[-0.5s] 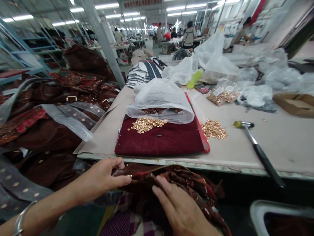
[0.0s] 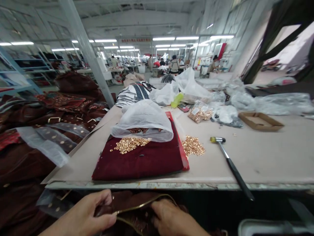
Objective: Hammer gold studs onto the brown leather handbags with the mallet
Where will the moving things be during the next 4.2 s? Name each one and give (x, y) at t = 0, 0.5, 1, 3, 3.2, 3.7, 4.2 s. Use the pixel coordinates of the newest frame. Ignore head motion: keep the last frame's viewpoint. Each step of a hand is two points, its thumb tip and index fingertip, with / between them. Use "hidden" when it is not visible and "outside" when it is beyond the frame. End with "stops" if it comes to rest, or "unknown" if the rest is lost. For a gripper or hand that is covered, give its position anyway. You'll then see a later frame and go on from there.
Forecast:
brown leather handbag with patterned scarf: (140, 213) (134, 206) (128, 198) (110, 208) (125, 197) (134, 188) (137, 195)
yellow-headed mallet with black handle: (231, 164) (231, 164) (231, 164) (231, 164) (231, 164) (231, 164) (229, 157)
brown leather zipper pull with gold ring: hidden hidden (150, 132) (127, 189) (134, 165) hidden hidden
right hand: (155, 223)/(141, 209) (156, 133)/(157, 131) (148, 137)/(151, 141) (120, 195)/(126, 194) (128, 168)/(127, 165) (187, 153)/(190, 148) (233, 168)/(233, 163)

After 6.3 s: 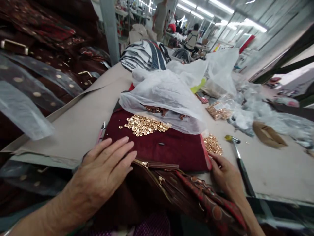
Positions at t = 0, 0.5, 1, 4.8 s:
brown leather handbag with patterned scarf: (150, 193) (134, 201) outside (176, 235)
left hand: (130, 167)/(139, 154) (103, 180)/(81, 180) outside outside/(160, 231)

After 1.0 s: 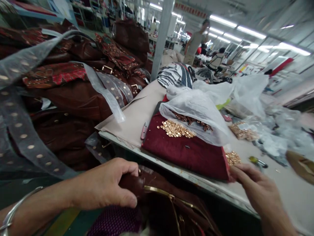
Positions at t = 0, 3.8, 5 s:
brown leather handbag with patterned scarf: (167, 206) (196, 222) outside
left hand: (134, 203)/(131, 190) (188, 223)/(181, 216) outside
right hand: (230, 169)/(232, 173) (180, 138)/(178, 139) outside

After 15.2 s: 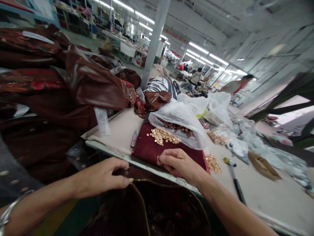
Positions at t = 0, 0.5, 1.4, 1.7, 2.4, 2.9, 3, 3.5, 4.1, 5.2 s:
brown leather handbag with patterned scarf: (157, 206) (126, 229) (133, 216) (134, 214) (133, 217) (146, 213) (151, 211) (152, 193) (159, 179) (156, 191)
yellow-headed mallet with black handle: (235, 180) (235, 180) (235, 180) (235, 180) (235, 180) (235, 180) (235, 180) (235, 180) (235, 180) (204, 173)
brown leather zipper pull with gold ring: (159, 159) (128, 187) (138, 179) (136, 179) (136, 180) (148, 180) (153, 179) (167, 178) (171, 161) (171, 161)
left hand: (128, 183)/(126, 184) (126, 185)/(119, 187) (128, 181)/(126, 182) (131, 180)/(130, 182) (133, 181)/(129, 181) (144, 180)/(141, 181) (145, 174)/(140, 177) (144, 159)/(134, 155) (148, 160)/(161, 155) (145, 162)/(162, 157)
right hand: (158, 159)/(160, 167) (134, 195)/(129, 186) (147, 184)/(142, 183) (143, 182)/(137, 179) (142, 181)/(137, 184) (153, 181)/(148, 182) (160, 180)/(156, 179) (161, 185)/(163, 174) (172, 160)/(170, 158) (207, 184)/(203, 167)

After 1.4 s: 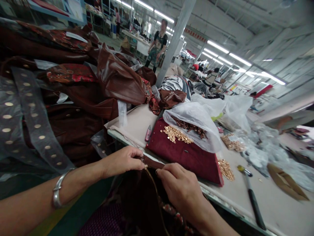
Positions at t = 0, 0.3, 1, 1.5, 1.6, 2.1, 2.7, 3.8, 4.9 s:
brown leather handbag with patterned scarf: (150, 200) (151, 198) (150, 200) (162, 198) (166, 198) (165, 183) (171, 173) (167, 184) hidden
yellow-headed mallet with black handle: (251, 194) (251, 194) (251, 194) (251, 194) (251, 194) (251, 194) (251, 194) (218, 174) hidden
brown leather zipper pull with gold ring: (154, 168) (153, 168) (152, 169) (164, 170) (169, 171) (180, 173) (183, 158) (183, 158) hidden
left hand: (146, 168)/(143, 170) (149, 168)/(147, 170) (150, 170)/(145, 169) (161, 170)/(156, 171) (162, 164)/(155, 167) (160, 151)/(150, 147) (161, 154)/(173, 151) (157, 156)/(174, 154) unknown
right hand: (162, 174)/(157, 173) (160, 171)/(154, 168) (157, 171)/(153, 172) (169, 172)/(165, 172) (175, 173)/(171, 171) (174, 178)/(176, 169) (185, 157)/(182, 156) (221, 186)/(217, 169) unknown

